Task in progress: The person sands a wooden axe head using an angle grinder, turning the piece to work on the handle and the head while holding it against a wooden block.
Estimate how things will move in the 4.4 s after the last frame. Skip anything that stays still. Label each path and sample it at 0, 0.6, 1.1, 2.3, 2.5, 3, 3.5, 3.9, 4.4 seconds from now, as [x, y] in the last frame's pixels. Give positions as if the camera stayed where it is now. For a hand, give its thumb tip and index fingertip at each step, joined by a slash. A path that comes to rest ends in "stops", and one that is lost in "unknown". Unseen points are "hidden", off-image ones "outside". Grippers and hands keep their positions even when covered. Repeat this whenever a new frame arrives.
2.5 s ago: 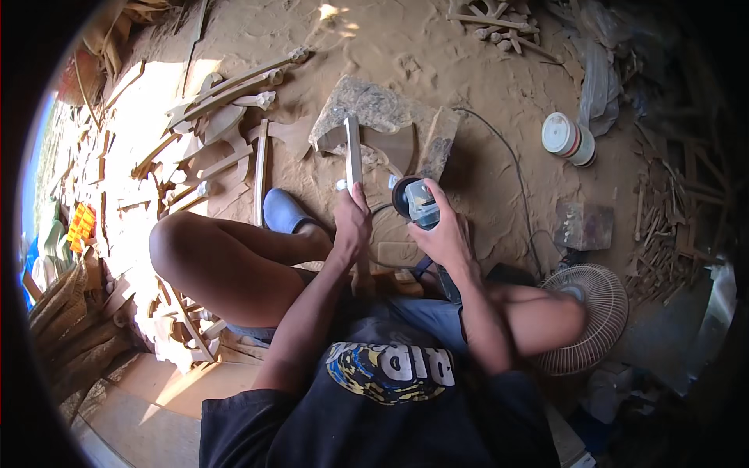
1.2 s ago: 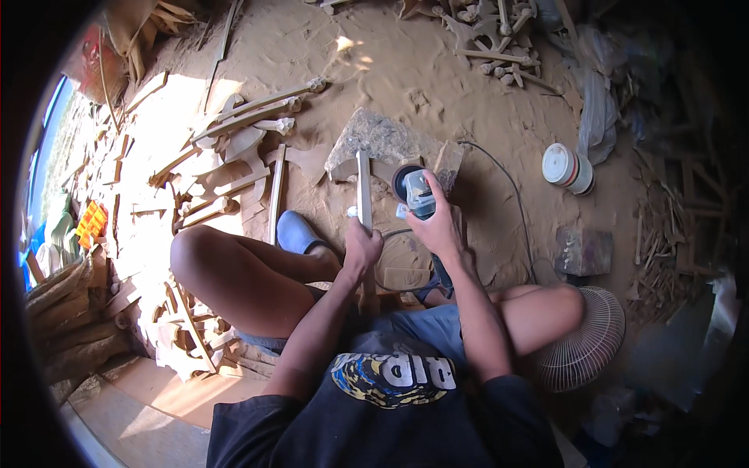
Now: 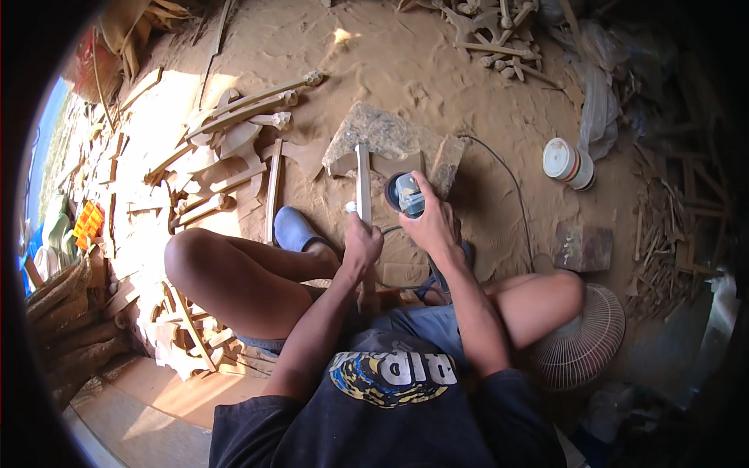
wooden axe: [363, 191] [364, 190] [364, 190] [352, 192] [354, 181] [422, 166] [421, 168] [421, 180] [420, 183]
angle grinder: [415, 208] [416, 199] [404, 192] [498, 212] [521, 212] [550, 225] [482, 211] [458, 223] [452, 223]
left hand: [374, 225]/[362, 219] [374, 225]/[364, 222] [374, 226]/[362, 219] [364, 234]/[350, 228] [361, 215]/[350, 216] [405, 140]/[410, 104] [374, 186]/[369, 206] [384, 188]/[376, 196] [385, 191]/[380, 194]
right hand: [405, 214]/[418, 171] [404, 202]/[423, 158] [392, 198]/[405, 155] [483, 202]/[520, 170] [511, 200]/[550, 176] [540, 210]/[580, 192] [467, 210]/[499, 177] [448, 227]/[468, 189] [443, 231]/[462, 192]

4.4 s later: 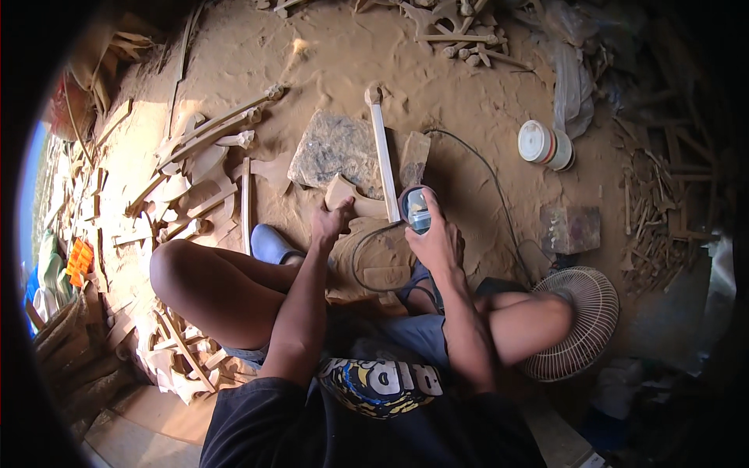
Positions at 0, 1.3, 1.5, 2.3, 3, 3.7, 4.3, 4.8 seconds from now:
wooden axe: [387, 185] [387, 182] [386, 184] [384, 174] [385, 173] [387, 172] [388, 173] [375, 173]
angle grinder: [421, 222] [431, 203] [436, 201] [424, 211] [414, 207] [433, 203] [432, 205] [444, 201]
left hand: [352, 197]/[348, 201] [351, 195]/[349, 201] [350, 194]/[348, 201] [341, 183]/[329, 187] [343, 183]/[325, 186] [344, 185]/[325, 189] [343, 185]/[325, 192] [333, 183]/[318, 187]
right hand: [414, 232]/[428, 189] [422, 206]/[438, 169] [424, 206]/[445, 170] [414, 219]/[430, 180] [405, 215]/[414, 176] [420, 206]/[436, 170] [421, 209]/[440, 176] [432, 205]/[455, 170]

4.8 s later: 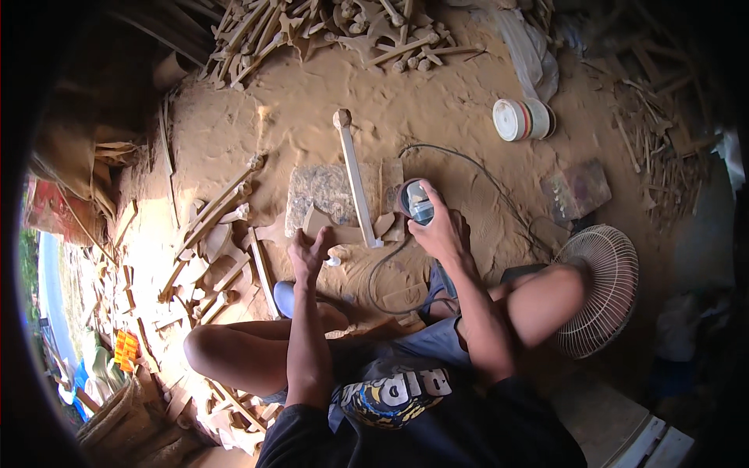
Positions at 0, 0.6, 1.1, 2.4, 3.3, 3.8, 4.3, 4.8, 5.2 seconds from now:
wooden axe: [360, 208] [363, 211] [384, 264] [387, 280] [398, 273] [352, 186] [300, 197] [346, 235] [363, 240]
angle grinder: [424, 214] [423, 233] [411, 256] [415, 224] [446, 246] [482, 208] [480, 209] [422, 202] [376, 211]
left hand: [325, 229]/[315, 236] [354, 244]/[360, 228] [359, 246]/[360, 242] [356, 251]/[355, 247] [356, 250]/[354, 247] [337, 216]/[340, 210] [262, 167]/[257, 173] [325, 205]/[324, 201] [343, 213]/[337, 215]
right hand: [414, 221]/[424, 182] [413, 244]/[421, 201] [408, 268]/[400, 229] [409, 234]/[410, 195] [424, 241]/[431, 206] [472, 187]/[497, 154] [501, 178]/[474, 175] [405, 211]/[425, 160] [366, 221]/[369, 180]

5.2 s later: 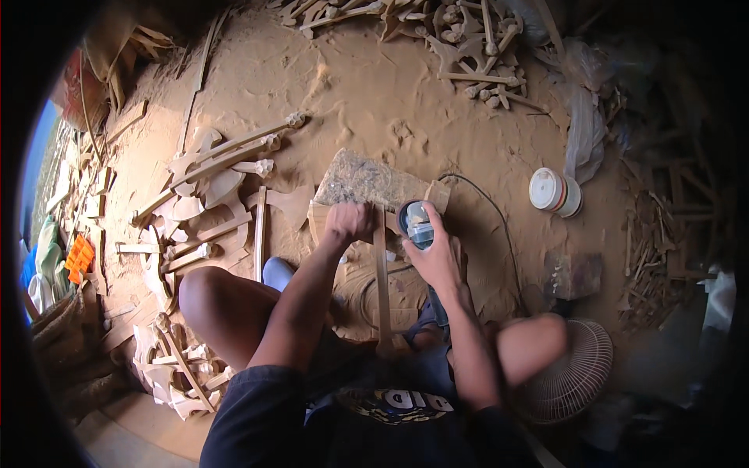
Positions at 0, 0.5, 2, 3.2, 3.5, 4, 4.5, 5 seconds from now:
wooden axe: [380, 250] [382, 250] [382, 238] [378, 245] [378, 247] [376, 247] [377, 240] [389, 265]
angle grinder: [423, 238] [410, 228] [465, 253] [416, 229] [417, 231] [436, 260] [471, 260] [453, 267]
left hand: [372, 216]/[364, 215] [373, 211]/[366, 211] [372, 197]/[363, 203] [374, 207]/[367, 215] [376, 205]/[366, 216] [375, 204]/[364, 217] [368, 186]/[356, 203] [379, 219]/[369, 221]
right hand: [409, 243]/[427, 204] [395, 231]/[413, 194] [451, 252]/[481, 221] [402, 231]/[421, 195] [402, 231]/[420, 194] [421, 248]/[442, 218] [455, 253]/[485, 219] [440, 274]/[462, 236]

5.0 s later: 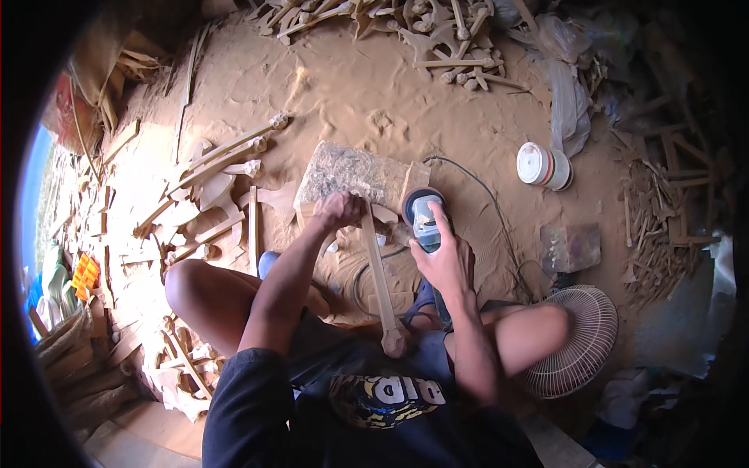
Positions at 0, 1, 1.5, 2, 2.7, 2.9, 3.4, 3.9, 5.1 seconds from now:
wooden axe: [373, 248] [373, 247] [373, 249] [372, 249] [375, 246] [375, 247] [375, 248] [371, 247] [363, 229]
angle grinder: [428, 236] [394, 242] [418, 242] [413, 243] [389, 241] [388, 239] [410, 243] [411, 244] [527, 235]
left hand: [358, 204]/[349, 208] [361, 210]/[355, 212] [360, 210]/[352, 211] [359, 216]/[352, 208] [362, 208]/[353, 214] [362, 209]/[354, 214] [362, 208]/[354, 213] [359, 215]/[351, 208] [385, 277]/[361, 263]
right hand: [416, 245]/[434, 204] [386, 250]/[394, 211] [407, 248]/[422, 209] [404, 254]/[414, 215] [383, 250]/[388, 211] [381, 249]/[387, 209] [402, 258]/[411, 215] [401, 254]/[412, 213] [524, 210]/[546, 176]

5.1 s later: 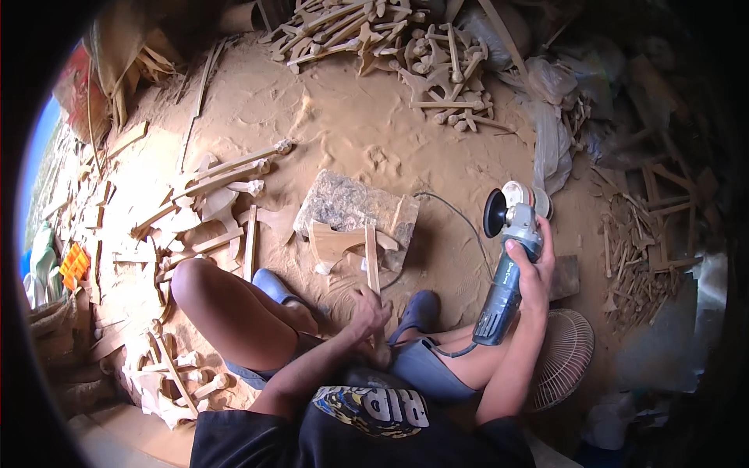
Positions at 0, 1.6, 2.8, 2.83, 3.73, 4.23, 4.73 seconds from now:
angle grinder: [513, 264] [409, 283] [441, 280] [442, 280] [399, 275] [426, 269] [420, 259]
left hand: [386, 303]/[366, 288] [375, 224]/[363, 192] stops
right hand: [511, 243]/[531, 218] [403, 291]/[411, 261] [431, 282]/[450, 255] [432, 281]/[452, 255] [393, 284]/[403, 252] [415, 273]/[434, 244] [411, 264]/[428, 236]

